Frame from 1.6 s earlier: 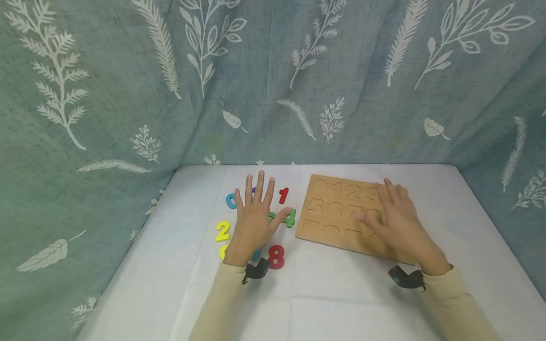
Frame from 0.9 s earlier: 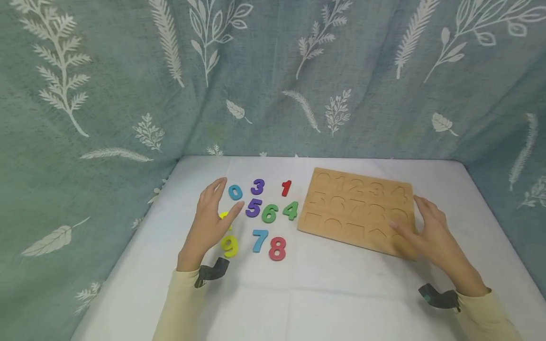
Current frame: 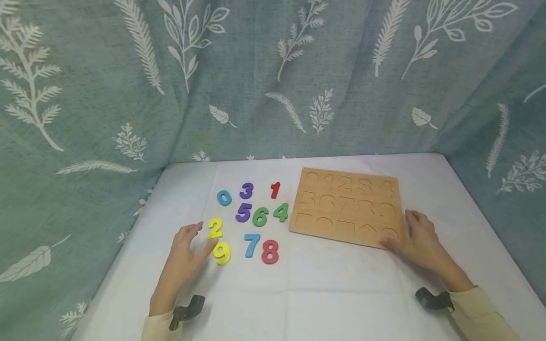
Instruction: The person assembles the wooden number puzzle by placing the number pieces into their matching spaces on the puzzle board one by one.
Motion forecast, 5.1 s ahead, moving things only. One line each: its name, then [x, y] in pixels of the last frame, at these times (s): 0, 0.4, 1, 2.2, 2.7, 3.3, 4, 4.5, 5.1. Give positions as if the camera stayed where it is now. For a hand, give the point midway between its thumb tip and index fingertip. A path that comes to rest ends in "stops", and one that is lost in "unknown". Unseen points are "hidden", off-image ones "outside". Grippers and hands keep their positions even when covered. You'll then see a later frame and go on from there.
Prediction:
yellow number 9 piece: [222, 253] [222, 253] [222, 253] [222, 250] [230, 243] [259, 225] [283, 214] [303, 208] [339, 204]
left hand: [200, 230] [200, 236] [206, 246] [215, 250] [223, 242] [250, 224] [275, 217] [295, 209] [327, 206]

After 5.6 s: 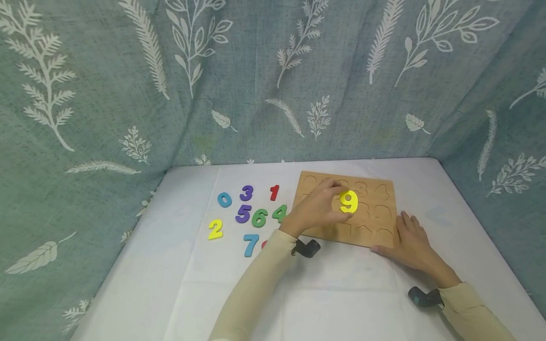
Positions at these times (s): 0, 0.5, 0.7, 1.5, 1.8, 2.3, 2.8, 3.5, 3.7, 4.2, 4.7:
yellow number 9 piece: [349, 201] [361, 198] [364, 198] [379, 202] [379, 205] [383, 207] [384, 212] stops
left hand: [339, 204] [352, 200] [355, 200] [369, 204] [369, 206] [373, 209] [373, 212] [374, 213] [374, 213] [374, 213] [370, 206]

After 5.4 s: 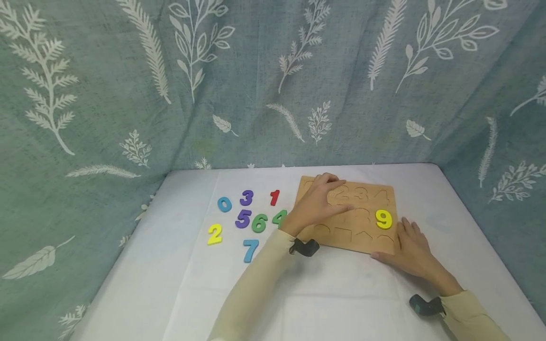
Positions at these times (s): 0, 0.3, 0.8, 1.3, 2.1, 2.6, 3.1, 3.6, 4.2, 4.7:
left hand: [339, 195] [316, 195] [276, 207] [254, 223] [253, 245] [257, 250] [259, 254] stops

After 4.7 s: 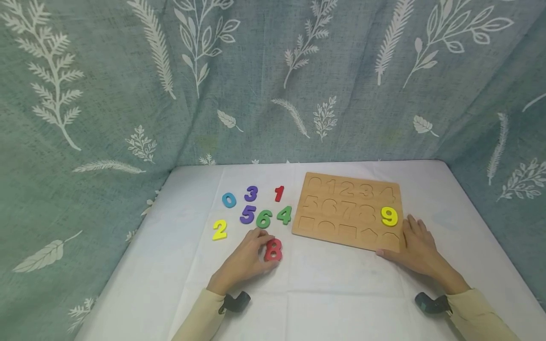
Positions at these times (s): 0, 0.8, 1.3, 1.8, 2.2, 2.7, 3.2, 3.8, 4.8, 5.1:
red number 8 piece: [273, 250] [282, 240] [293, 229] [306, 223] [315, 217] [329, 210] [345, 207] [356, 203] [365, 205] [369, 209]
left hand: [267, 251] [275, 241] [287, 231] [299, 223] [307, 217] [320, 211] [337, 207] [348, 203] [356, 206] [360, 209]

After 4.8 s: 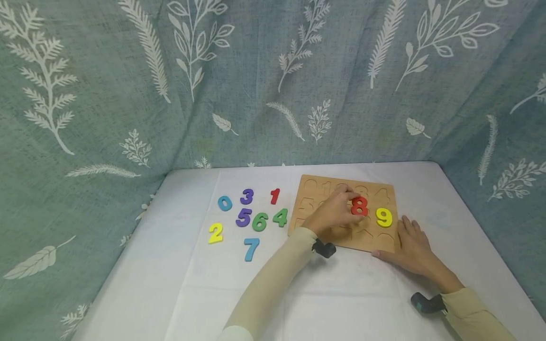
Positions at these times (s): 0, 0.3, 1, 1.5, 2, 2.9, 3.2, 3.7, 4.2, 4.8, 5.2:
left hand: [351, 207] [355, 210] [353, 213] [354, 214] [354, 214] [333, 198] [315, 197] [280, 205] [247, 218] [239, 243] [240, 250]

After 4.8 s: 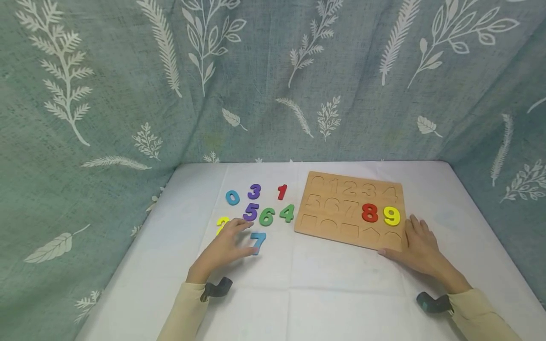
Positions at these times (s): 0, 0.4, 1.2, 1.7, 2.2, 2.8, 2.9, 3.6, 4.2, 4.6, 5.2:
blue number 7 piece: [258, 242] [258, 242] [258, 242] [262, 235] [276, 219] [294, 206] [297, 204] [319, 196] [334, 198] [341, 198] [348, 202]
left hand: [246, 237] [247, 244] [247, 244] [251, 236] [265, 222] [283, 208] [286, 207] [307, 200] [322, 201] [328, 200] [336, 204]

